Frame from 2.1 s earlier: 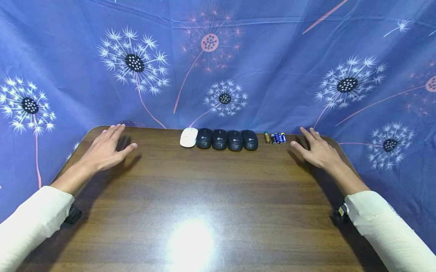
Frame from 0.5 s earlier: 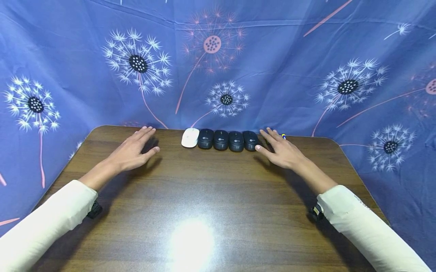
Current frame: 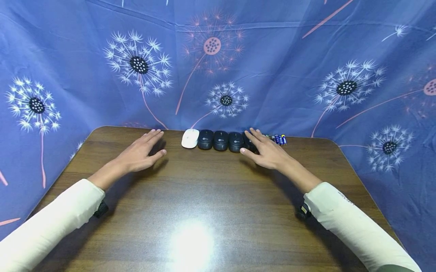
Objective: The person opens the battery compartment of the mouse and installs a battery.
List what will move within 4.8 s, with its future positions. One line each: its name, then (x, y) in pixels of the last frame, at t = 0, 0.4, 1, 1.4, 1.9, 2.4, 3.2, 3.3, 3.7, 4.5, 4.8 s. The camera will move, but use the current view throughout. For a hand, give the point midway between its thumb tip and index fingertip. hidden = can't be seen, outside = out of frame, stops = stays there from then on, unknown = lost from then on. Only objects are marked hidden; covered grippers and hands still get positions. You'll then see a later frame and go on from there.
white wireless mouse: (190, 138) (190, 138) (190, 138) (190, 138) (190, 138) (190, 139) (188, 146) (188, 147) (188, 151) (189, 159) (189, 163)
right hand: (248, 140) (237, 142) (215, 148) (204, 150) (195, 148) (193, 150) (193, 158) (194, 159) (195, 164) (197, 174) (197, 179)

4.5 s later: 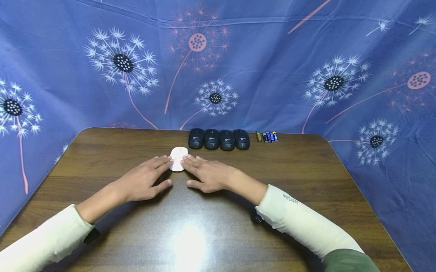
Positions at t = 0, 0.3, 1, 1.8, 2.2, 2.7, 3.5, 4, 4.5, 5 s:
left hand: (175, 172) (176, 176) (176, 177) (177, 169) (178, 168) (179, 163) (182, 154) (180, 160) (177, 159) (177, 158)
right hand: (187, 174) (187, 178) (188, 179) (186, 168) (186, 167) (187, 163) (189, 167) (188, 170) (183, 160) (180, 159)

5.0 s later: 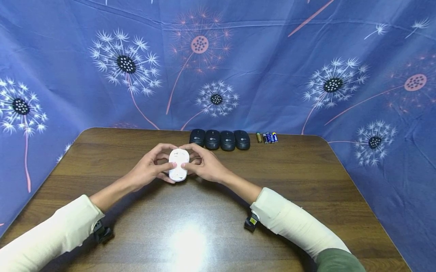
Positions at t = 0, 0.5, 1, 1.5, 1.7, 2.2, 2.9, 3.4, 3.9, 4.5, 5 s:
white battery cover: (182, 154) (183, 152) (187, 145) (188, 141) (189, 141) (189, 140) (208, 148) (219, 160) (222, 173) stops
right hand: (182, 159) (183, 157) (188, 148) (189, 145) (189, 145) (191, 143) (210, 149) (222, 163) (230, 173) (234, 175) (243, 174)

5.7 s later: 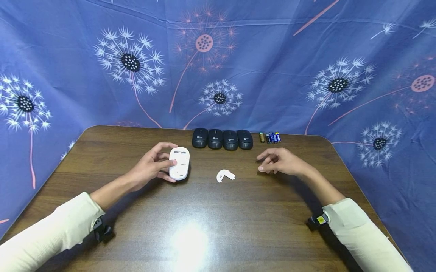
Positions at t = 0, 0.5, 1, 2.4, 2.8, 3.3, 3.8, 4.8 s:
blue and yellow AA battery: (278, 137) (278, 137) (278, 137) (278, 137) (278, 138) (279, 137) (292, 134) (292, 137)
right hand: (263, 165) (275, 159) (276, 158) (286, 140) (283, 140) (283, 139) (294, 135) (292, 136)

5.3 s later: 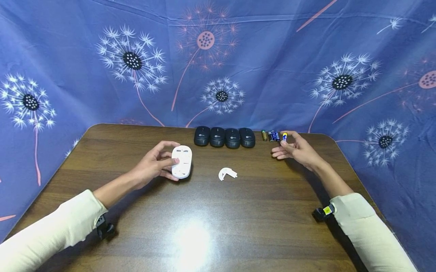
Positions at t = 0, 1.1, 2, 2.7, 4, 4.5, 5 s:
blue and yellow AA battery: (285, 138) (253, 142) (221, 144) (200, 146) (189, 156) (188, 159) (190, 160)
right hand: (285, 138) (253, 143) (220, 145) (198, 146) (189, 152) (189, 155) (190, 158)

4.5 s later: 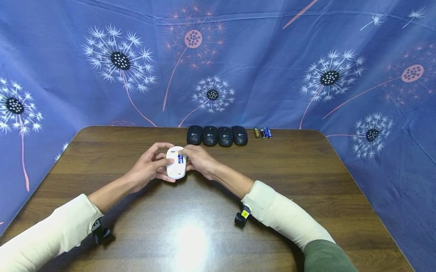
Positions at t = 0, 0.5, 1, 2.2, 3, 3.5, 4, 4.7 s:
left hand: (175, 154) (177, 155) (175, 153) (169, 161) (176, 151) (185, 141) (199, 139) (218, 141)
right hand: (181, 155) (182, 158) (183, 155) (180, 166) (193, 158) (205, 155) (217, 149) (230, 146)

